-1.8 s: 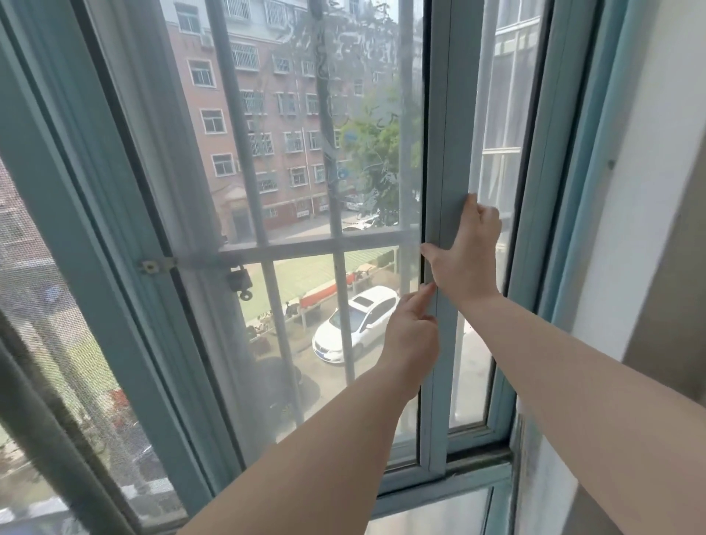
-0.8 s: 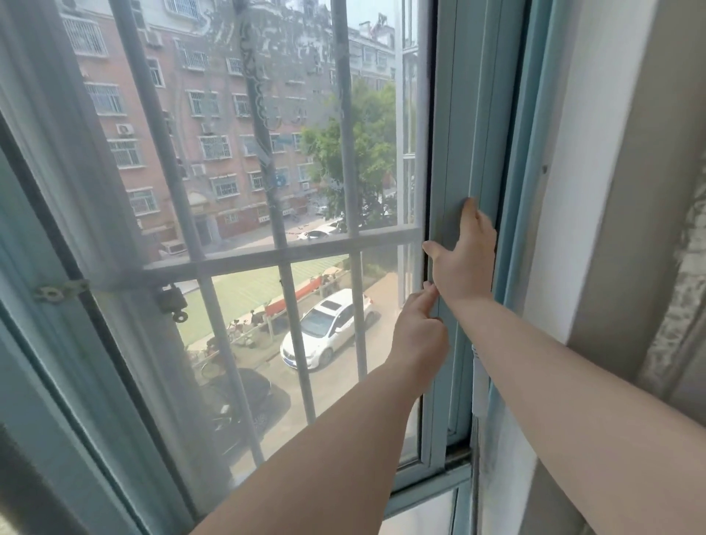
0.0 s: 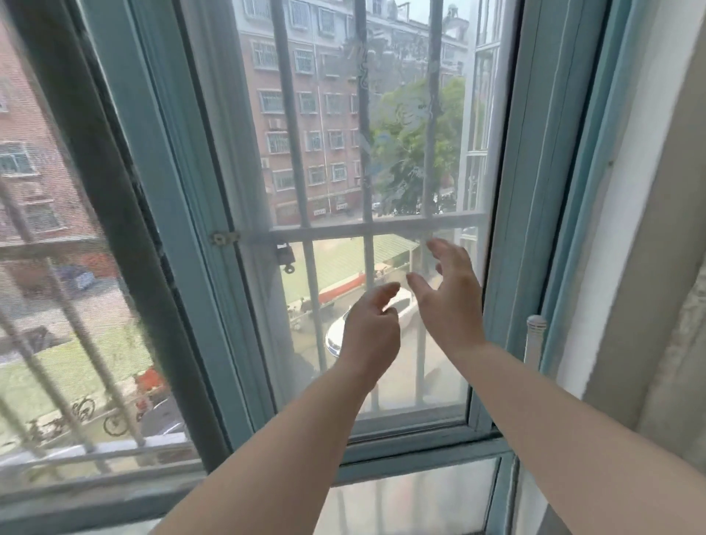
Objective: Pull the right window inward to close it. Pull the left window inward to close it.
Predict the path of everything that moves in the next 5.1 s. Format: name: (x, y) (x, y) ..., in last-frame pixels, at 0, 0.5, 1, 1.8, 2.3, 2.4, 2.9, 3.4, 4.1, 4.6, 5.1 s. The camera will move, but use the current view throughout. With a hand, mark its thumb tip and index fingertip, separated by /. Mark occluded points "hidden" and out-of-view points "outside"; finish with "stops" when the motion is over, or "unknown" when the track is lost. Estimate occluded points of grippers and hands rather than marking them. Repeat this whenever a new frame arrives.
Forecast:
left hand: (389, 313)/(398, 283) (186, 386)/(175, 355) outside unknown
right hand: (411, 274)/(426, 240) (206, 377)/(203, 346) outside unknown

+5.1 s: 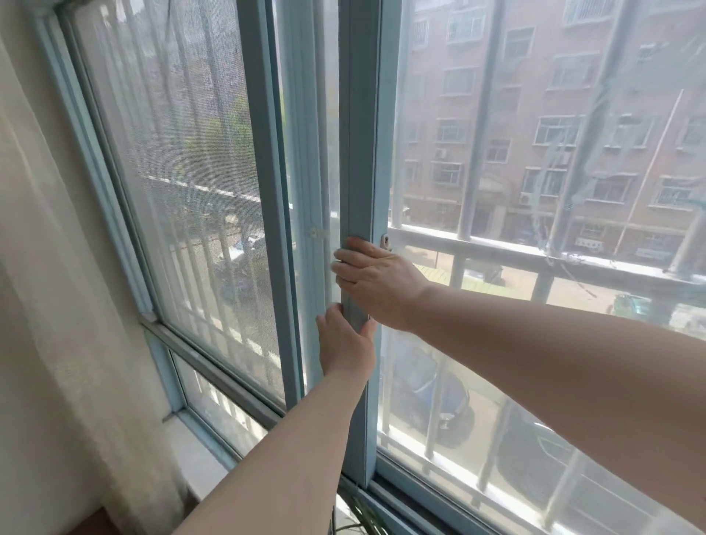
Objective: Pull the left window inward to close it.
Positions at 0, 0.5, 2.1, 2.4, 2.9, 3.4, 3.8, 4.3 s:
teal-framed sliding window with hazy glass: (229, 199) (257, 205) (474, 279) (544, 291) (622, 311) (635, 309) (671, 328) outside
left hand: (372, 314)/(348, 309) (423, 338)/(390, 325) (676, 471)/(627, 431) outside outside outside outside outside
right hand: (346, 277)/(334, 270) (403, 304)/(385, 291) outside/(686, 405) outside outside outside outside outside

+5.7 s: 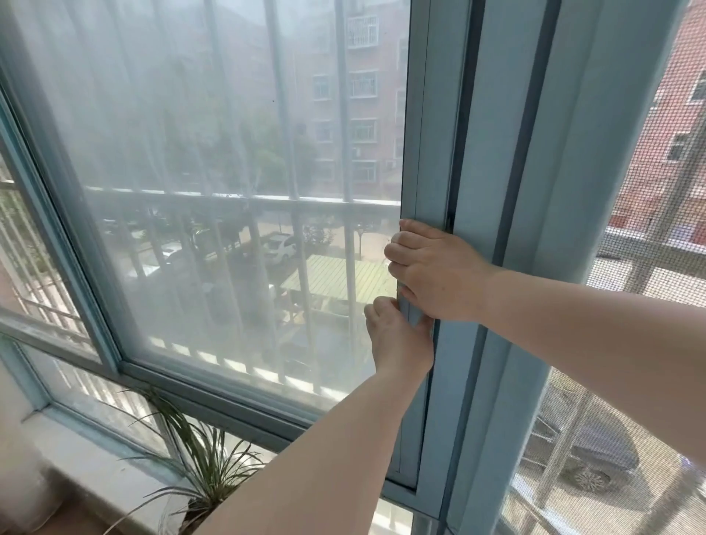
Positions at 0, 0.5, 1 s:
left hand: (427, 308)/(402, 306) (425, 312)/(402, 307) (424, 329)/(412, 320)

